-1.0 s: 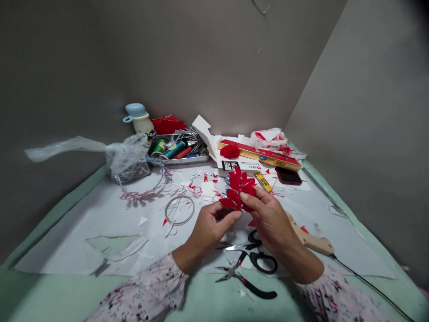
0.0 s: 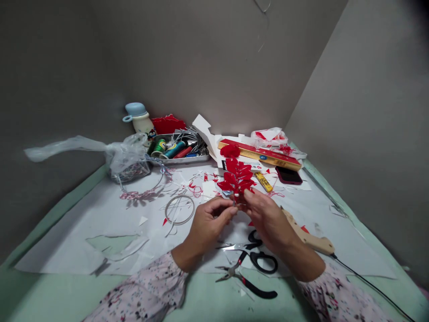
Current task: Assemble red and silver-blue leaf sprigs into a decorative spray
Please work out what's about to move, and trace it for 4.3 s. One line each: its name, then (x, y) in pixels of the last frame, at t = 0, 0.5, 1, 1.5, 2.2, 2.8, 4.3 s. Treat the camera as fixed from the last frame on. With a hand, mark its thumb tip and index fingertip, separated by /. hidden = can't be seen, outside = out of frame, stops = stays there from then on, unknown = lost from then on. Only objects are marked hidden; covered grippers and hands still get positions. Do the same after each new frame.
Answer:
red leaf sprig: (237, 179) (238, 180) (238, 180) (247, 189) (245, 193) (241, 194) (236, 195)
left hand: (237, 210)/(236, 210) (237, 211)/(238, 211) (237, 211)/(238, 210) (247, 224)/(246, 220) (232, 203)/(228, 214) (232, 203)/(227, 209) (235, 207)/(238, 203)
right hand: (245, 190)/(240, 195) (239, 197)/(237, 199) (248, 190)/(241, 191) (251, 186)/(250, 187) (243, 192)/(241, 194) (237, 197)/(233, 197) (237, 197)/(231, 198)

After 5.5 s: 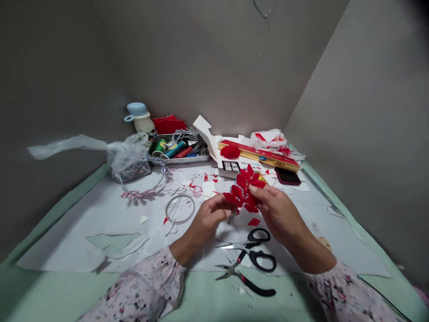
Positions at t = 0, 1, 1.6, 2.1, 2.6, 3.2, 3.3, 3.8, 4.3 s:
red leaf sprig: (244, 190) (237, 178) (241, 182) (257, 193) (273, 202) (275, 204) stops
beige hot glue gun: (323, 242) (323, 242) (332, 217) (330, 229) (329, 239) (327, 241) (325, 241) stops
left hand: (233, 214)/(240, 204) (235, 205)/(236, 199) (238, 209)/(239, 203) (247, 219)/(252, 218) (258, 227)/(266, 226) (259, 229)/(268, 228) stops
right hand: (249, 186)/(246, 192) (311, 239)/(304, 232) (328, 235)/(315, 217) (314, 239)/(299, 221) (304, 245)/(306, 246) (305, 244)/(306, 247) (305, 244)/(310, 250) (304, 244)/(311, 251) (304, 243)/(318, 253)

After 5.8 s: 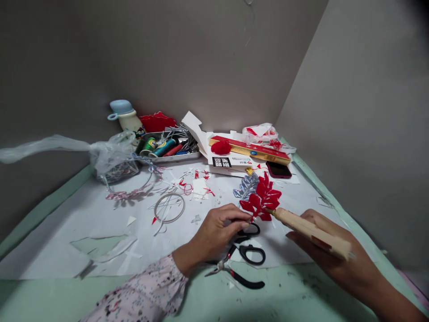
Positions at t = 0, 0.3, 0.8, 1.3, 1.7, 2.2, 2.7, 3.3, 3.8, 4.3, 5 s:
red leaf sprig: (262, 199) (250, 185) (208, 161) (209, 165) (211, 168) (212, 170) (209, 168) (210, 169) (210, 169) (208, 169) (206, 168)
beige hot glue gun: (310, 233) (312, 229) (291, 217) (283, 220) stops
left hand: (248, 226)/(255, 223) (239, 214)/(244, 211) (210, 191)/(209, 185) (210, 195)/(210, 188) stops
right hand: (291, 234)/(299, 240) (293, 234)/(296, 225) (287, 232)/(293, 211) (243, 213)/(239, 216) (220, 204)/(219, 204) (229, 204)/(225, 204) (222, 201)/(222, 200) (211, 196)/(211, 197) (211, 196)/(211, 196) (214, 201)/(207, 199) (216, 202)/(211, 200)

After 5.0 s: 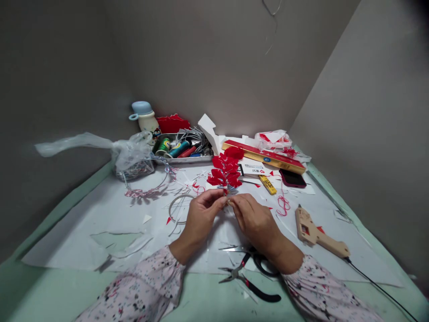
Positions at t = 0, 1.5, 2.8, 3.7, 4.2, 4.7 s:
red leaf sprig: (225, 171) (235, 179) stops
left hand: (228, 199)/(227, 193) (235, 207)/(236, 202) (235, 208)/(236, 203) (236, 209)/(238, 204) (235, 207)/(235, 201) (237, 210)/(237, 204)
right hand: (233, 206)/(228, 203) (246, 191)/(240, 188) (246, 192)/(241, 189) (249, 193)/(239, 190) (250, 189)/(244, 185) (247, 191)/(241, 189)

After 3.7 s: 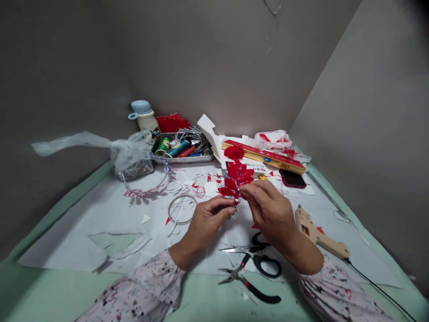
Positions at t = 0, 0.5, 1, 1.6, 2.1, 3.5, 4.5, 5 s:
right hand: (249, 194)/(239, 190) (250, 190)/(244, 185) (247, 191)/(241, 190) (245, 193)/(240, 191) (251, 190)/(244, 185) (241, 194)/(240, 199) (240, 193)/(238, 200) (240, 192)/(239, 202)

